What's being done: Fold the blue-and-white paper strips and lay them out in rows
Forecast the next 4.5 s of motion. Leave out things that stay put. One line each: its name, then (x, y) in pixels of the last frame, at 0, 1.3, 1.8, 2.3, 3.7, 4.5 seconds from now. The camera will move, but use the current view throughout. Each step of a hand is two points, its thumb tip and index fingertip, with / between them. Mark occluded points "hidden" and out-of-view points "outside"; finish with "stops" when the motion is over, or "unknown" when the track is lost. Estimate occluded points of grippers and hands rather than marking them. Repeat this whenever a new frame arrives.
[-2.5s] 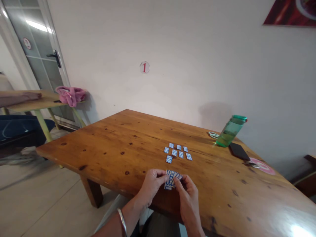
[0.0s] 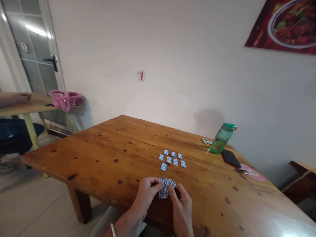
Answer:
bundle of blue-and-white paper strips: (166, 187) (164, 188) (162, 187) (162, 189) (166, 189) (164, 197)
left hand: (167, 185)/(165, 188) (167, 185)/(165, 188) (165, 184)/(164, 186) (166, 188)/(164, 189) (153, 199)/(159, 181) (159, 194)/(161, 190)
right hand: (170, 185)/(168, 191) (169, 185)/(168, 189) (163, 188)/(163, 188) (162, 189)/(164, 193) (172, 192)/(167, 192) (163, 199)/(164, 207)

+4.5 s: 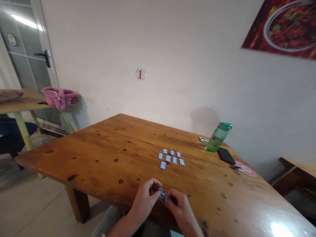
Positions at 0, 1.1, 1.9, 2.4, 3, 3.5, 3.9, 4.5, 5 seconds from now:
bundle of blue-and-white paper strips: (164, 196) (173, 196) stops
pile of small blue-and-white paper pieces: (170, 159) (170, 159) (148, 163) (147, 162) (133, 163) (136, 164) (136, 161) (136, 164) (137, 166)
left hand: (159, 192)/(162, 189) (130, 172)/(133, 170) (122, 172)/(123, 168) (168, 177)/(167, 162) (144, 172)/(145, 158) (137, 176)/(139, 161) (168, 180)/(167, 162) (137, 172)/(136, 157) (147, 177)/(147, 162)
right hand: (164, 197)/(165, 205) (184, 170)/(184, 162) (152, 156)/(149, 152) (178, 157)/(176, 161) (177, 160)/(176, 161) stops

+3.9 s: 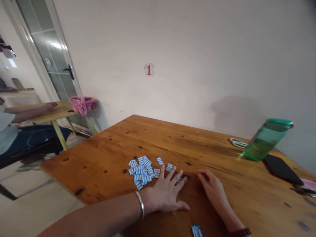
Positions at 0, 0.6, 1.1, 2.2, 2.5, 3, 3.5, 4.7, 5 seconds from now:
pile of small blue-and-white paper pieces: (146, 173) (147, 178) (147, 181) (143, 179) (143, 183) (143, 182) (144, 183) (141, 185) (141, 185)
left hand: (188, 205)/(185, 176) (148, 187)/(147, 167) (159, 198)/(160, 174) (162, 191)/(156, 167) (159, 184)/(157, 167) (156, 182)/(154, 163) (157, 195)/(159, 173) (152, 171)/(154, 168) (153, 170)/(151, 172)

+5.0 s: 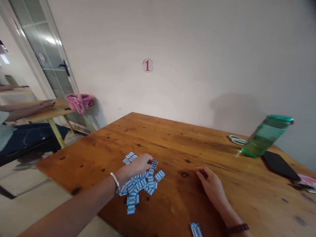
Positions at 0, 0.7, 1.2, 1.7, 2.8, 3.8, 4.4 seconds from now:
pile of small blue-and-white paper pieces: (140, 182) (137, 180) (139, 179) (139, 179) (138, 179) (148, 187) (140, 173)
left hand: (152, 168)/(150, 170) (140, 162)/(139, 153) (143, 170)/(145, 158) (159, 183)/(162, 170) (157, 201)/(161, 176) (150, 187)/(150, 166) (161, 193)/(162, 171)

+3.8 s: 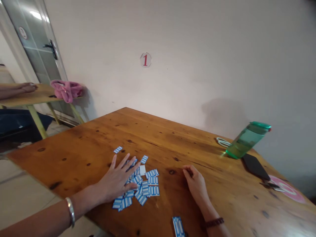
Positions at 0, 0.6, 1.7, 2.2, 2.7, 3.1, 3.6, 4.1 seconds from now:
pile of small blue-and-white paper pieces: (134, 184) (128, 169) (133, 186) (134, 184) (134, 174) (135, 178) (132, 182) (132, 180)
left hand: (136, 183)/(139, 163) (148, 189)/(150, 168) (151, 189)/(155, 168) (137, 187)/(142, 167) (150, 190)/(154, 168) (132, 196)/(135, 168) (147, 158)/(149, 150) (143, 157)/(145, 160)
right hand: (185, 169)/(183, 169) (185, 169)/(183, 170) (185, 169)/(183, 169) (185, 170)/(183, 169) (185, 170)/(183, 169) (185, 170)/(183, 169) (177, 171)/(172, 168) (157, 176)/(154, 168)

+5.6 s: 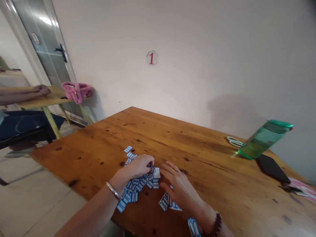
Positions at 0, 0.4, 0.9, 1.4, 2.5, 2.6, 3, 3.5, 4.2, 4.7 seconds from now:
small blue-and-white paper piece: (151, 170) (152, 167) (150, 164) (153, 164) (157, 160) (158, 161) (164, 166) (162, 161) (154, 162) (153, 168)
small blue-and-white paper piece: (157, 172) (157, 172) (157, 175) (162, 182) (170, 169) (170, 169) (168, 163) (172, 161) (168, 172) (168, 176)
left hand: (150, 170)/(152, 169) (152, 166)/(153, 166) (152, 158)/(152, 161) (153, 153)/(155, 162) (162, 159)/(159, 160) (163, 159)/(159, 161) (168, 160)/(165, 166) (166, 163)/(166, 163) (155, 159)/(156, 160) (154, 153)/(156, 155)
right hand: (164, 183)/(158, 172) (163, 183)/(157, 178) (159, 180)/(153, 170) (168, 187)/(158, 179) (168, 170)/(166, 175) (168, 170)/(167, 176) (168, 165)/(168, 171) (173, 161)/(171, 168) (165, 172)/(171, 181) (171, 172)/(169, 171)

